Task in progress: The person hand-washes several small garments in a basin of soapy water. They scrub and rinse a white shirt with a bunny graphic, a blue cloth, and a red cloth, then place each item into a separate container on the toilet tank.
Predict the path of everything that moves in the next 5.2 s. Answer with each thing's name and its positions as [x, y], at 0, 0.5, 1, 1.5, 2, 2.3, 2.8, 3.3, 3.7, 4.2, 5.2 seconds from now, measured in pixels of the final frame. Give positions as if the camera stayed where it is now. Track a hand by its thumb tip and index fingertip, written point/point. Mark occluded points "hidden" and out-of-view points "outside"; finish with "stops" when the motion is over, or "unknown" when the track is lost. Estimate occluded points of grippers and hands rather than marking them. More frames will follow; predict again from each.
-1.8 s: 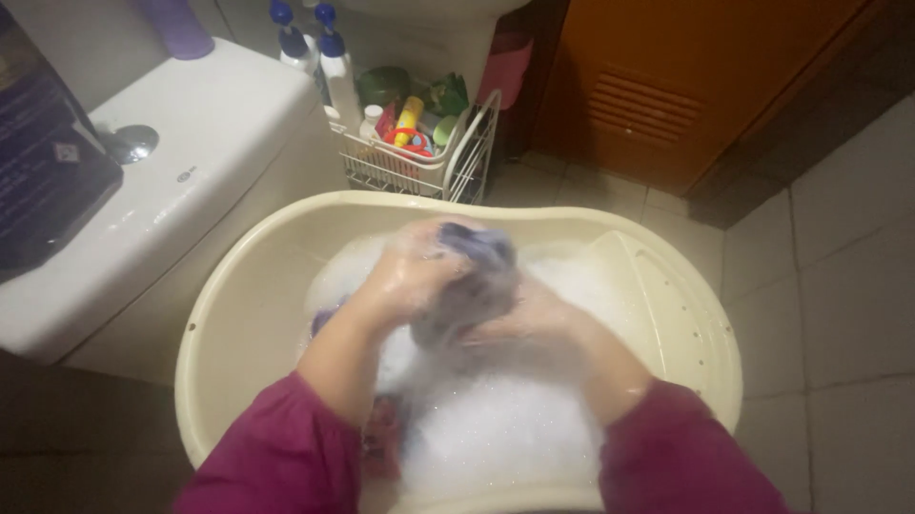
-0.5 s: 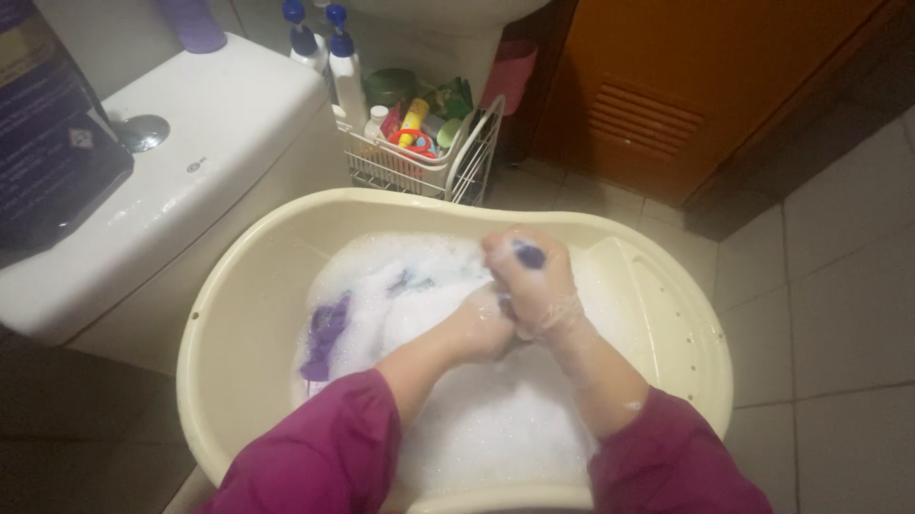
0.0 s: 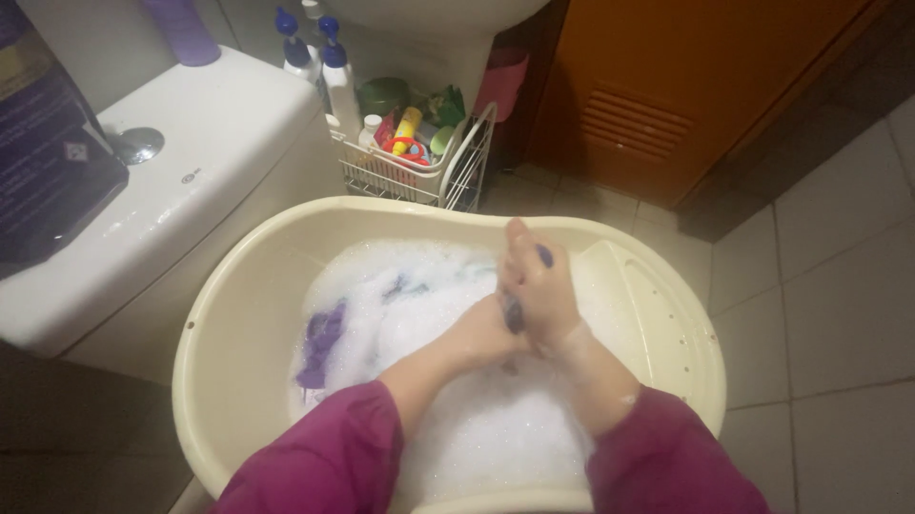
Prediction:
small dark blue garment: [519, 297] [505, 277] outside outside stops
red underwear with cartoon print: hidden hidden hidden hidden [493, 289] [506, 300] [508, 325] [520, 343] [485, 322] [485, 341] [513, 295]
left hand: [534, 339]/[531, 320] [513, 317]/[506, 243] outside [457, 282]/[458, 279] [439, 330]/[436, 266] [445, 314]/[438, 271] [464, 301]/[465, 291] [500, 354]/[512, 291] [454, 301]/[461, 311] [511, 305]/[523, 288] [385, 227]/[394, 207]
right hand: [518, 225]/[525, 278] [543, 206]/[514, 237] [495, 137]/[476, 131] [462, 346]/[469, 292] [479, 295]/[473, 275] [536, 246]/[536, 220] [521, 300]/[518, 272] [538, 354]/[511, 321] [587, 259]/[596, 244] [514, 363]/[508, 281] [681, 231]/[639, 218]

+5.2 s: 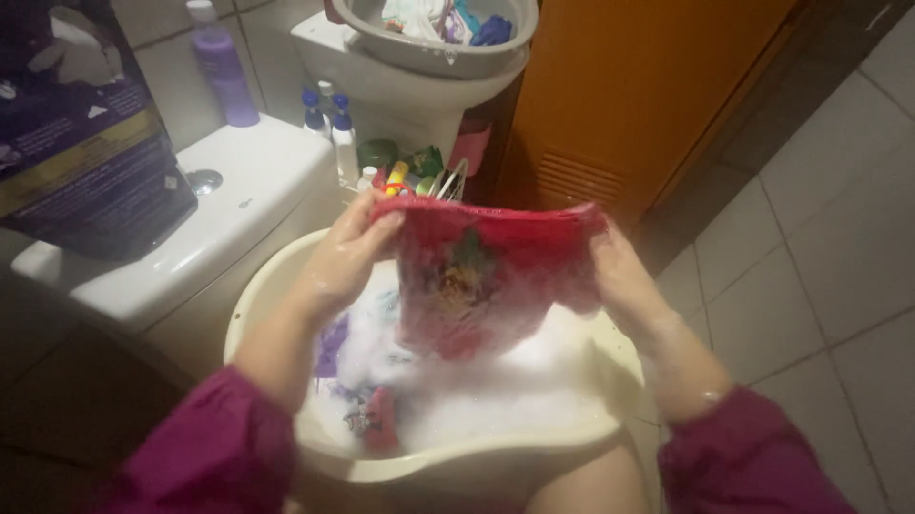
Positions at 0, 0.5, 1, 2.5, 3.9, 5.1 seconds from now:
red underwear with cartoon print: [483, 274] [447, 338] [432, 336] [414, 289] [436, 332] [451, 294]
left hand: [398, 222]/[403, 212] [474, 295]/[471, 298] [484, 307]/[482, 304] [401, 214]/[410, 211] [473, 299]/[470, 303] [409, 230]/[410, 226]
right hand: [593, 230]/[568, 225] [461, 297]/[421, 318] [468, 287]/[430, 312] [446, 313]/[433, 299] [460, 323]/[444, 290] [496, 258]/[458, 259]

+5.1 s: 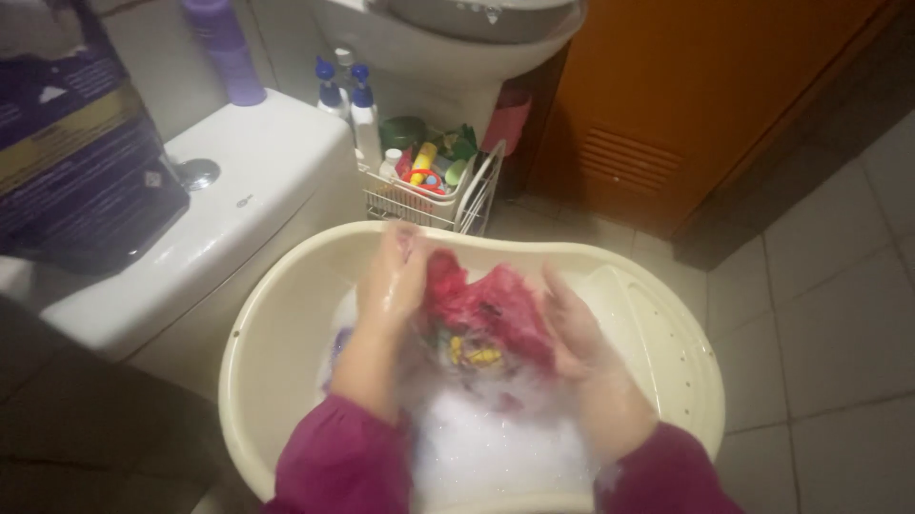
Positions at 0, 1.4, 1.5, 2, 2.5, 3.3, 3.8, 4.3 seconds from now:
red underwear with cartoon print: [483, 321] [517, 312] [493, 333] [490, 348] [485, 342] [487, 309] [440, 286] [514, 359]
left hand: [432, 242]/[434, 235] [486, 273]/[485, 275] [530, 312]/[521, 304] [521, 318]/[519, 322] [545, 349]/[542, 352] [479, 259]/[473, 238] [382, 204]/[407, 210] [531, 302]/[522, 301]
right hand: [541, 283]/[492, 279] [542, 273]/[516, 265] [518, 288]/[491, 283] [498, 299]/[476, 298] [496, 303]/[477, 306] [525, 303]/[491, 276] [504, 328]/[495, 318] [508, 294]/[498, 300]

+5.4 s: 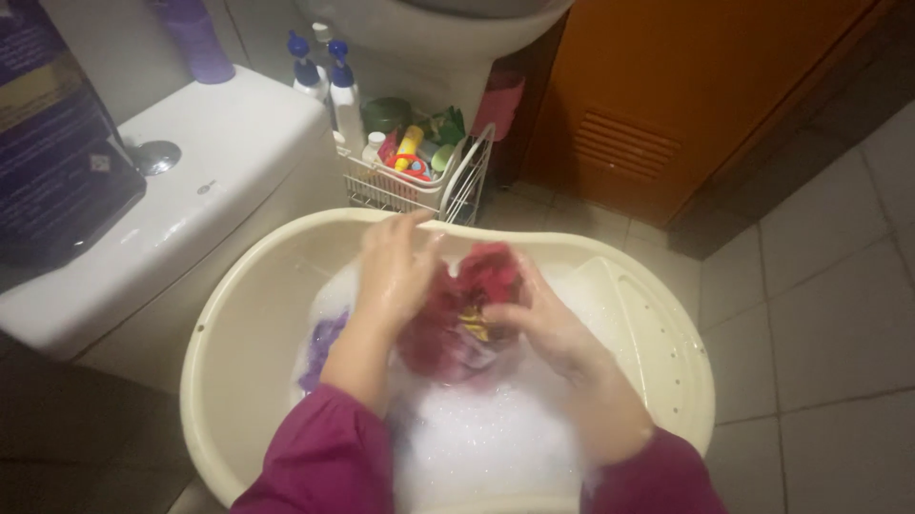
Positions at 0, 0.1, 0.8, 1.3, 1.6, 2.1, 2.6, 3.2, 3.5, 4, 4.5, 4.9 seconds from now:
red underwear with cartoon print: [465, 317] [463, 331] [489, 320] [486, 360] [478, 382] [464, 386] [467, 368] [525, 311] [482, 349] [483, 348] [507, 285] [496, 346]
left hand: [449, 245]/[433, 221] [479, 275]/[470, 230] [409, 290]/[418, 274] [433, 334]/[438, 310] [440, 339]/[436, 338] [425, 379]/[430, 370] [411, 373]/[413, 370] [409, 304]/[410, 283] [437, 357]/[455, 330] [437, 323]/[441, 314] [415, 249]/[426, 242] [421, 337]/[432, 318]
right hand: [486, 308]/[481, 259] [485, 326]/[478, 266] [583, 285]/[571, 284] [575, 327]/[577, 320] [560, 375]/[518, 356] [505, 373]/[517, 380] [529, 367]/[520, 345] [645, 293]/[616, 261] [502, 342]/[491, 317] [493, 304]/[481, 299] [587, 243]/[575, 250] [552, 294]/[535, 309]

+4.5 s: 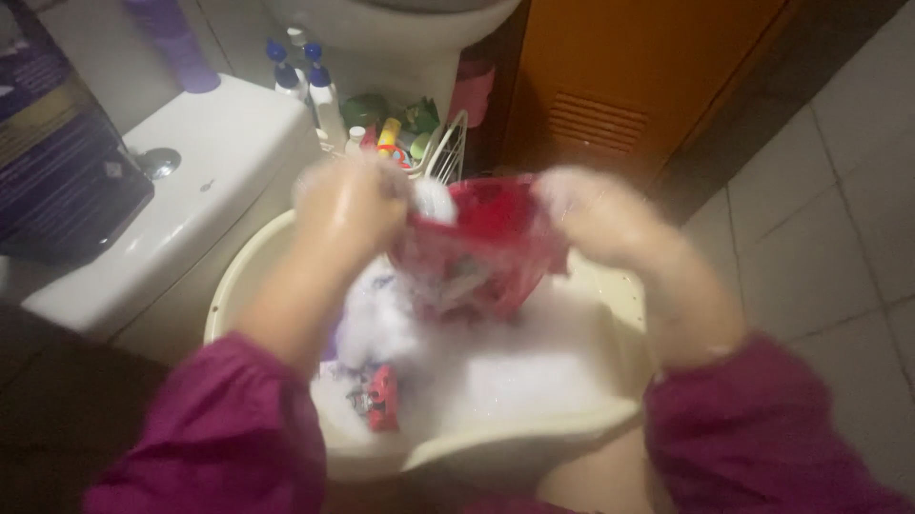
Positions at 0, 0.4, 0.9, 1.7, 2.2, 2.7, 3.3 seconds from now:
red underwear with cartoon print: [479, 246] [476, 305] [475, 281] [473, 219] [472, 293] [445, 333] [441, 301]
left hand: [393, 217]/[404, 211] [408, 302]/[418, 284] [438, 325]/[437, 321] [385, 164]/[370, 120] [459, 283]/[457, 279] [470, 287]/[472, 275] [476, 294]/[470, 280]
right hand: [549, 203]/[541, 212] [522, 253]/[509, 269] [465, 326]/[452, 323] [585, 193]/[584, 123] [489, 247]/[465, 251] [453, 337]/[429, 289] [454, 339]/[435, 302]

